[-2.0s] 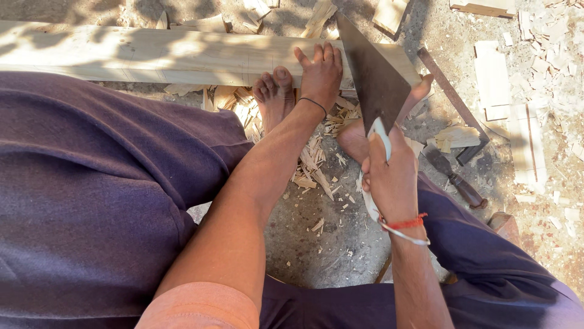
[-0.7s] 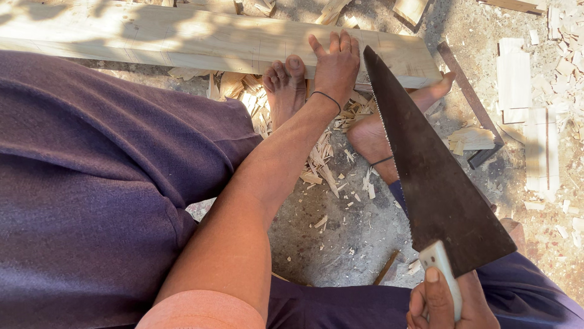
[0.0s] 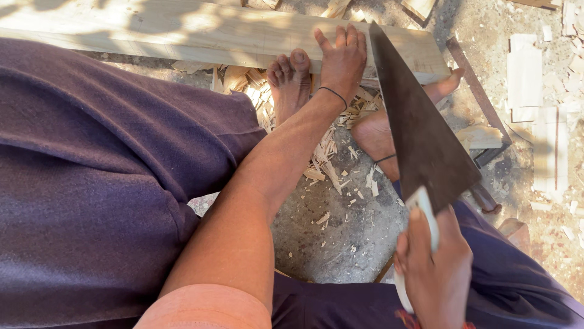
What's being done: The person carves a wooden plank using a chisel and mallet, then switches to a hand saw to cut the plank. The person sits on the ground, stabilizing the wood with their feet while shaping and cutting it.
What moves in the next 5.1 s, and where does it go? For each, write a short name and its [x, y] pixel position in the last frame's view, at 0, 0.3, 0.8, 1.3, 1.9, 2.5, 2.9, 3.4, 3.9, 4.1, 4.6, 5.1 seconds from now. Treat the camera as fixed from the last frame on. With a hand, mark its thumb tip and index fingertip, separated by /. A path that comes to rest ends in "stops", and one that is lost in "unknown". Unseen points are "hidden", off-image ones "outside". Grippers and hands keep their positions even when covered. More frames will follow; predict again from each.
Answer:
hand saw with white handle: [420, 139] [405, 84] [476, 235] [438, 178] [416, 98] [412, 121] [477, 227] [435, 168] [407, 73] [406, 104] [445, 237] [488, 185]
left hand: [351, 58]/[355, 29] [352, 57]/[355, 27] [351, 56]/[355, 28] [352, 66]/[356, 31] [353, 61]/[357, 31] [351, 62]/[357, 32] [351, 58]/[356, 30] [350, 62]/[357, 30] [348, 59]/[355, 28] [349, 61]/[354, 33] [351, 57]/[356, 32] [340, 60]/[343, 48]
right hand: [416, 207]/[411, 198] [399, 142]/[391, 144] [459, 298]/[460, 270] [433, 263]/[436, 241] [406, 158]/[399, 158] [405, 201]/[399, 200] [466, 300]/[467, 274] [436, 255]/[437, 230] [398, 129]/[391, 130] [400, 179]/[394, 175] [452, 304]/[461, 278] [470, 272]/[475, 246]

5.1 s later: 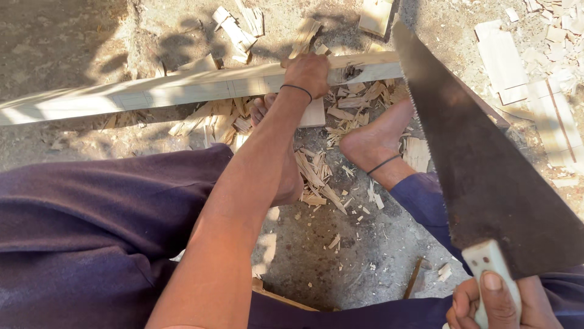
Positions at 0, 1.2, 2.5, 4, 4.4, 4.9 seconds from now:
hand saw with white handle: [488, 174] [480, 163] [472, 158] [473, 156] stops
long pale wooden plank: [196, 90] [202, 68] [224, 89] [221, 108] [213, 110] [217, 120]
left hand: [317, 86]/[317, 74] [315, 78]/[290, 73] [308, 99]/[301, 65] [292, 88]/[265, 85] [295, 106]/[272, 80] [289, 120]/[275, 97]
right hand: [494, 271]/[497, 240] [499, 226]/[472, 224] [486, 220]/[466, 222] [491, 222]/[473, 219] [494, 223]/[473, 232] [493, 221]/[474, 216]

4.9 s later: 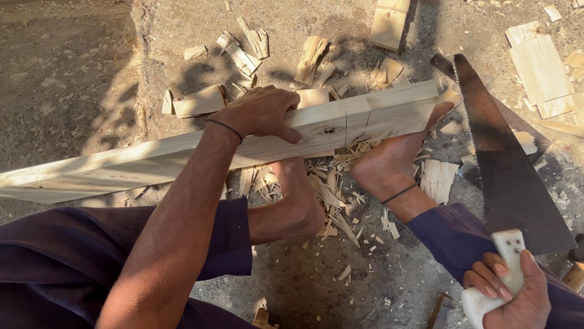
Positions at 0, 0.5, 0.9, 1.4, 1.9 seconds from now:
hand saw with white handle: [507, 175] [504, 174] [510, 176] [503, 181] [420, 183]
long pale wooden plank: [224, 146] [220, 139] [226, 131] [226, 125] [214, 115]
left hand: [298, 143]/[283, 119] [302, 125]/[283, 105] [306, 111]/[289, 87] [319, 121]/[323, 89] [323, 106]/[323, 93]
right hand: [531, 256]/[508, 247] [526, 255]/[509, 253] [529, 254]/[507, 253] [499, 272]/[483, 262] [429, 268]/[424, 224]

